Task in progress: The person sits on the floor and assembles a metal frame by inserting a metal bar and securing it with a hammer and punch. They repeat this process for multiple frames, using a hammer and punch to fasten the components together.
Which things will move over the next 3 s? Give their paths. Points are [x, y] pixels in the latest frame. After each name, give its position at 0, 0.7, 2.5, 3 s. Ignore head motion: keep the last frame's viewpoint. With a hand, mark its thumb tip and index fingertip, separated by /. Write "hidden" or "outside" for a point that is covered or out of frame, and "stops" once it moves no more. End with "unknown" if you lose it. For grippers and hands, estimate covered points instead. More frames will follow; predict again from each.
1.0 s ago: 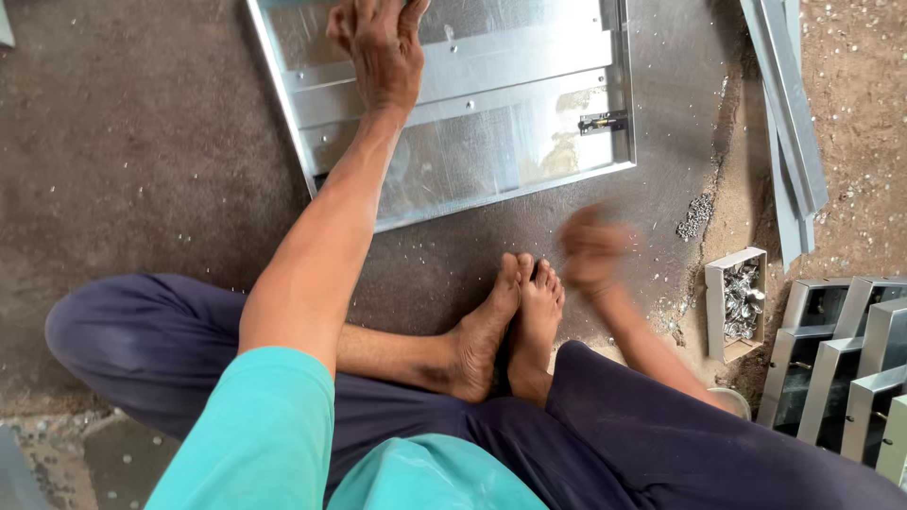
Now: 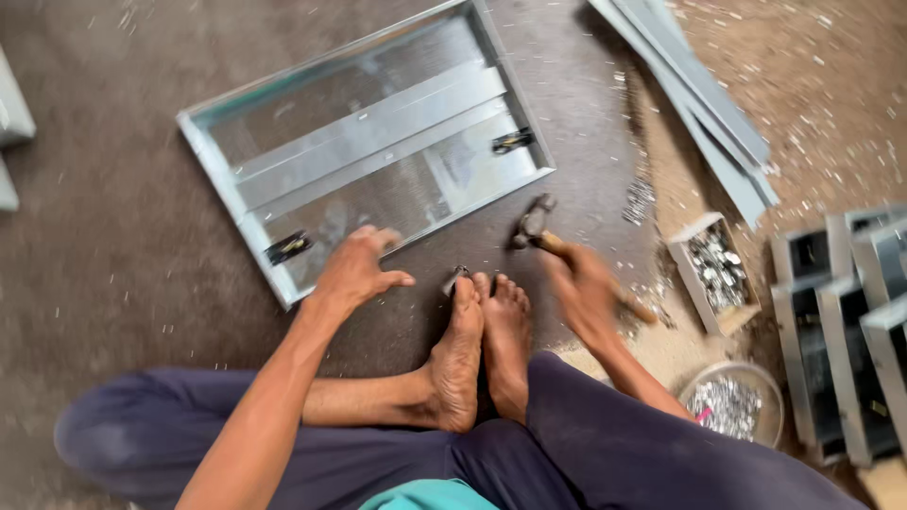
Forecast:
metal tray frame with crossbar: [366, 146] outside hidden hidden
left hand: [411, 276]/[391, 239] [775, 361]/[792, 333] unknown
right hand: [550, 264]/[555, 249] outside [583, 264]/[585, 234] [674, 174]/[686, 166]

